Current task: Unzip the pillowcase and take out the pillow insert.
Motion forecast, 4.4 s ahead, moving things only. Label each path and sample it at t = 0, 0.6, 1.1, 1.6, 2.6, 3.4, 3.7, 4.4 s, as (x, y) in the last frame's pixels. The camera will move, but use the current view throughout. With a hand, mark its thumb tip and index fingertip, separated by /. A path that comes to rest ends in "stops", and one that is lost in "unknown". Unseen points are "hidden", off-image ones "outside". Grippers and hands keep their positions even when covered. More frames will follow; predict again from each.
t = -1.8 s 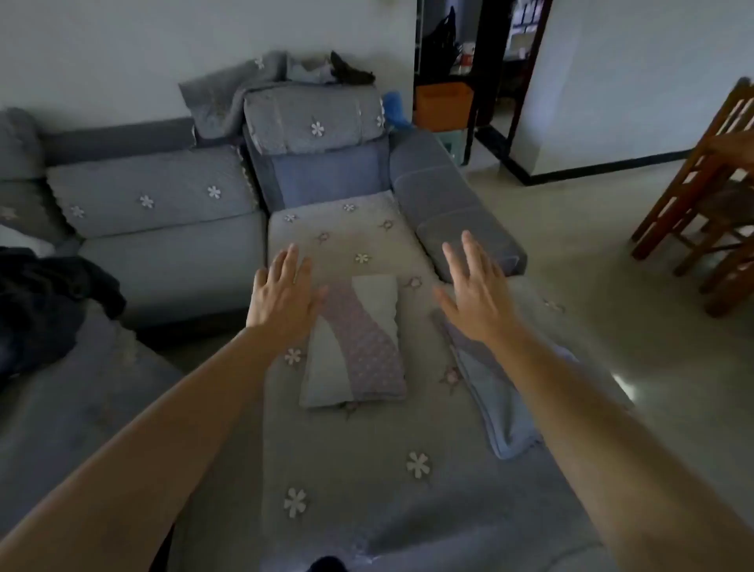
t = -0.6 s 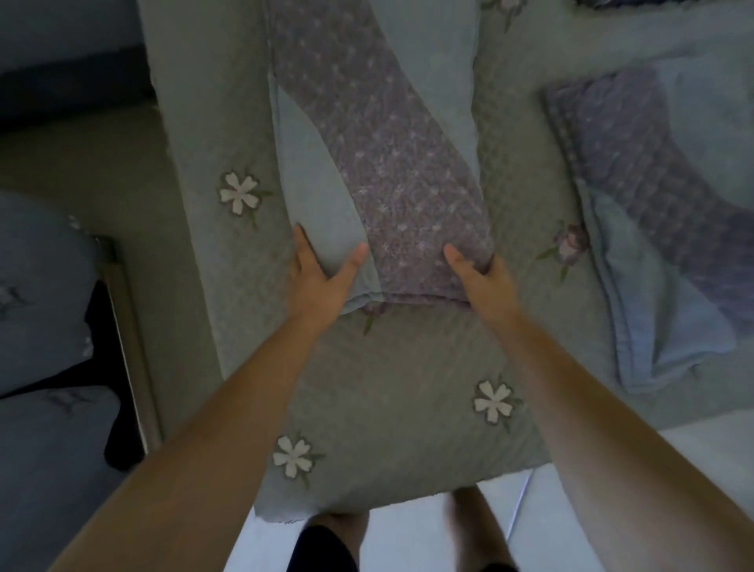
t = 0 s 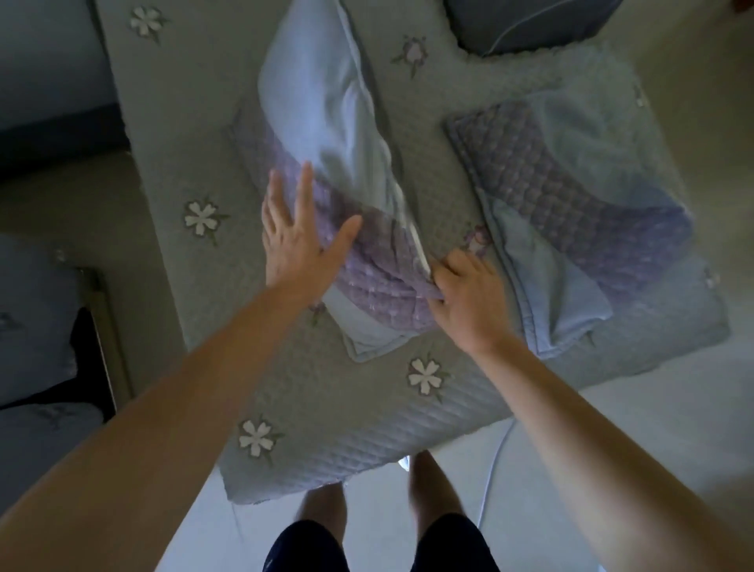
purple and grey quilted pillowcase: (344, 195) (251, 240) (248, 347) (287, 348) (282, 342) (272, 342) (275, 339) (270, 336)
left hand: (357, 218)/(305, 163) (326, 254)/(291, 283) (322, 324)/(310, 302) (419, 330)/(410, 310) (417, 331)/(410, 324) (416, 328)/(413, 320) (409, 331)/(411, 334) (393, 327)/(390, 314)
right hand: (434, 289)/(434, 274) (428, 329)/(436, 308) (428, 347)/(437, 315) (445, 341)/(441, 319) (449, 327)/(438, 321) (442, 324)/(431, 318) (443, 328)/(432, 319) (449, 328)/(435, 318)

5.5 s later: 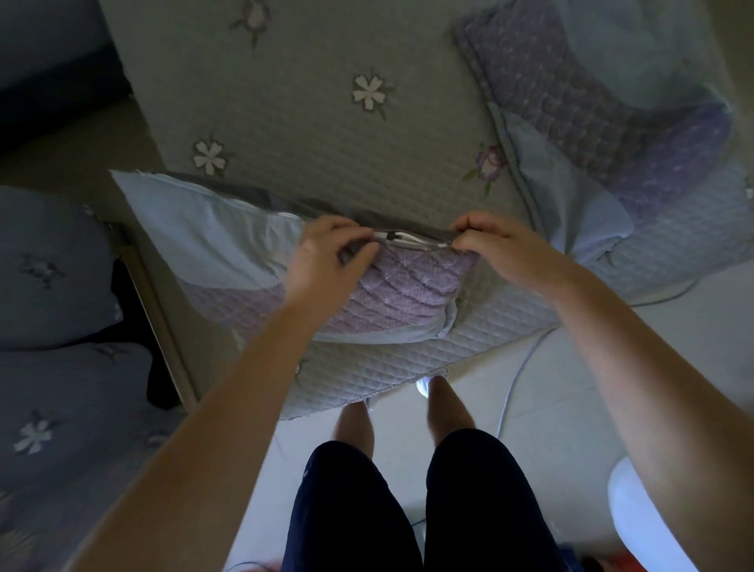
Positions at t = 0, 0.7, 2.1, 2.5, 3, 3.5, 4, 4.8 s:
purple and grey quilted pillowcase: (280, 265) (287, 272) (265, 276) (310, 283) (310, 286) (293, 273) (307, 265) (339, 289)
left hand: (373, 247)/(369, 234) (398, 249)/(388, 250) (348, 232)/(343, 230) (316, 241)/(309, 234) (321, 235)/(316, 234) (294, 227)/(290, 227) (310, 217)/(307, 211) (319, 250)/(307, 233)
right hand: (450, 237)/(444, 243) (409, 264)/(423, 264) (380, 254)/(380, 250) (362, 270)/(381, 247) (343, 268)/(375, 261) (358, 253)/(388, 257) (392, 251)/(412, 253) (358, 233)/(364, 219)

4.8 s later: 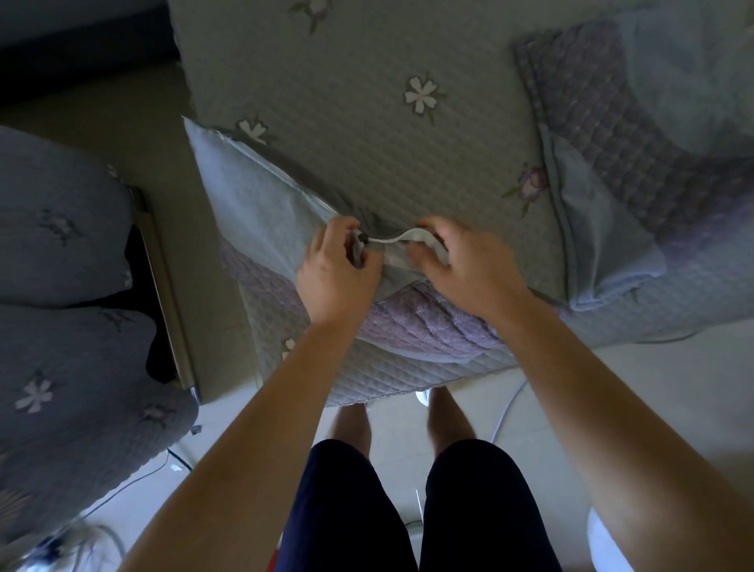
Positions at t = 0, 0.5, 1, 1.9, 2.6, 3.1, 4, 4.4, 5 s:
purple and grey quilted pillowcase: (383, 292) (369, 280) (354, 290) (352, 281) (349, 279) (353, 266) (342, 266) (346, 277) (376, 271)
left hand: (369, 250)/(359, 232) (346, 226)/(345, 227) (332, 218)/(331, 226) (330, 221)/(325, 218) (339, 222)/(331, 223) (303, 208)/(299, 207) (231, 167)/(221, 162) (233, 172)/(224, 169) (346, 231)/(308, 208)
right hand: (413, 240)/(418, 225) (431, 231)/(432, 230) (367, 272)/(384, 243) (366, 232)/(375, 212) (373, 224)/(378, 226) (392, 218)/(394, 219) (356, 236)/(364, 231) (351, 250)/(365, 234) (431, 211)/(429, 197)

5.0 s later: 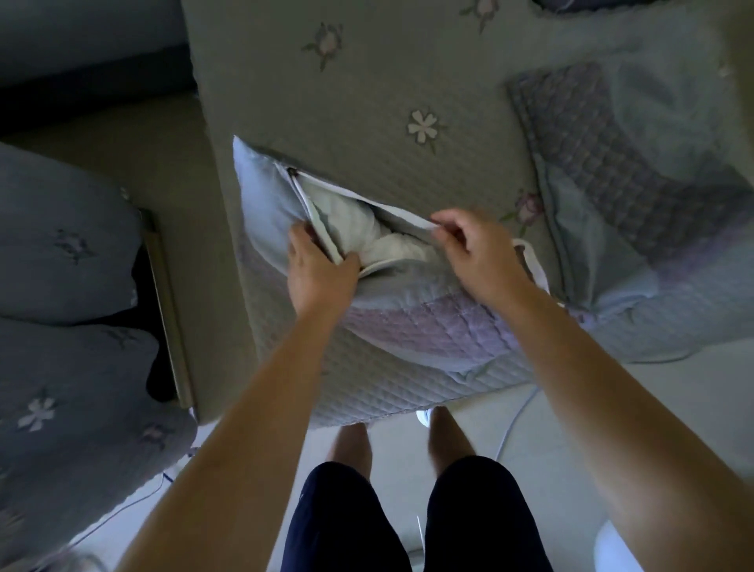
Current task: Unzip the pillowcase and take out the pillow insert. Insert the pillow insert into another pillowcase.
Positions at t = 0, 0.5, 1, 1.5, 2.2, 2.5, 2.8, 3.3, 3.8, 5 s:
purple and grey quilted pillowcase: (383, 289) (381, 272) (439, 173) (477, 211) (474, 198) (468, 178) (461, 182) (522, 195) (447, 189) (442, 162)
white pillow insert: (363, 233) (416, 243) (470, 203) (447, 286) (481, 271) (490, 258) (491, 312) (481, 317) (501, 301) (523, 198)
left hand: (355, 251)/(319, 230) (432, 281)/(370, 282) (438, 204)/(423, 181) (388, 264)/(357, 262) (380, 243)/(359, 260) (353, 235)/(337, 245) (317, 222)/(285, 213) (501, 198)/(489, 162) (439, 152)/(420, 148) (504, 237)/(442, 200)
right hand: (435, 233)/(433, 220) (446, 296)/(471, 242) (449, 280)/(444, 275) (428, 286)/(429, 282) (495, 232)/(491, 249) (511, 276)/(523, 258) (553, 338)/(567, 309) (506, 267)/(522, 270) (541, 301)/(557, 294) (595, 167)/(573, 176)

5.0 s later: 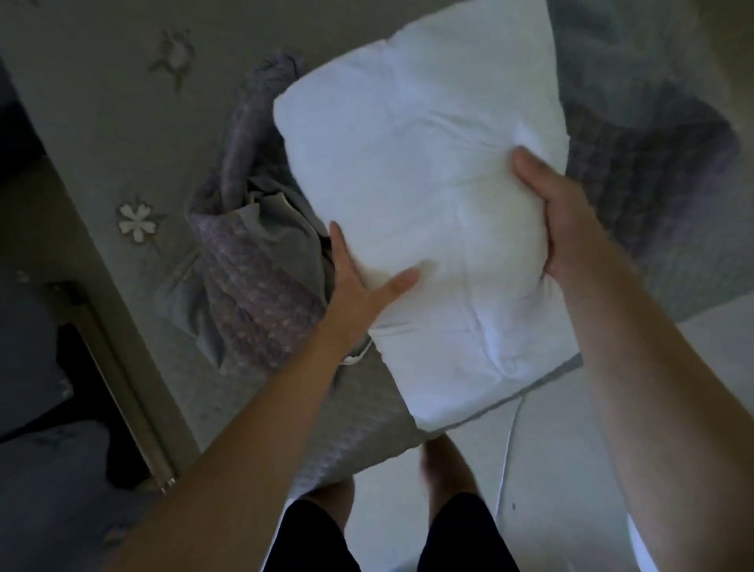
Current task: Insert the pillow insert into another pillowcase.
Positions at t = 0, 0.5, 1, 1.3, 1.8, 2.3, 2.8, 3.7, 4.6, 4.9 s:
purple and grey quilted pillowcase: (250, 242) (250, 242) (250, 242) (284, 243) (271, 248) (264, 248) (238, 264) stops
white pillow insert: (436, 206) (425, 199) (408, 86) stops
purple and grey quilted pillowcase: (636, 147) (636, 147) (636, 147) (581, 171) (517, 233) (512, 228) (509, 235) (473, 264) (475, 268) (612, 241)
left hand: (414, 269)/(341, 228) (403, 137)/(369, 114) (375, 168)/(319, 117) (352, 353)/(342, 305) (336, 347)/(324, 329) (306, 281)/(311, 245) (379, 229)/(359, 235) (481, 344)/(449, 316) (450, 361)/(443, 359) (484, 283)/(485, 278)
right hand: (505, 157)/(487, 168) (512, 242)/(507, 264) (481, 201)/(512, 182) (514, 298)/(531, 252) (432, 341)/(436, 318) (438, 326)/(447, 281) (398, 321)/(394, 305) (517, 324)/(531, 301) (526, 238)/(511, 246) (718, 193)/(710, 181)

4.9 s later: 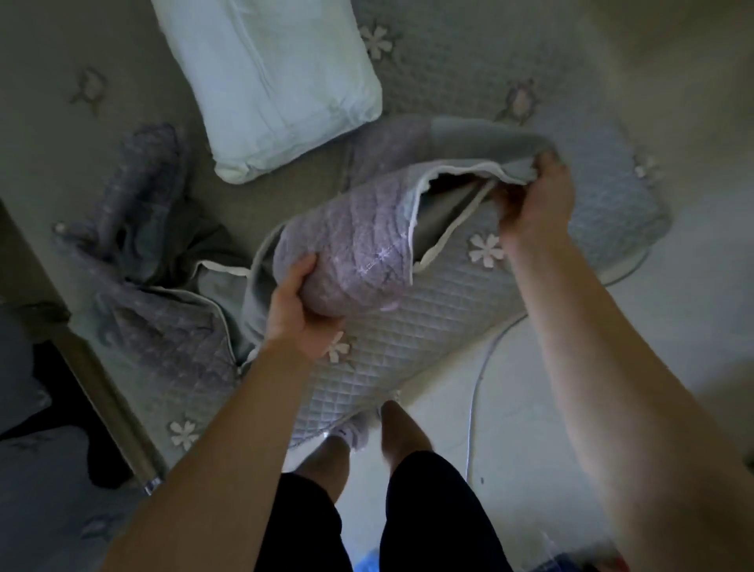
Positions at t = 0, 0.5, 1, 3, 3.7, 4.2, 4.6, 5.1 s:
white pillow insert: (269, 65) (269, 65) (269, 65) (414, 134) (464, 219) (510, 249) (505, 247) (503, 227)
purple and grey quilted pillowcase: (395, 206) (434, 191) (602, 9) (459, 63) (459, 63) (459, 63) (459, 63) (450, 69)
left hand: (323, 256)/(341, 253) (215, 187)/(250, 175) outside (307, 159)/(326, 174) (334, 199)/(301, 185) (373, 210)/(359, 230) (353, 208)/(337, 187) (345, 167)/(341, 168)
right hand: (527, 157)/(524, 147) (673, 104)/(680, 83) outside (511, 153)/(493, 153) (380, 187)/(408, 126) (449, 220)/(467, 192) (367, 307)/(400, 238) (391, 246)/(408, 206)

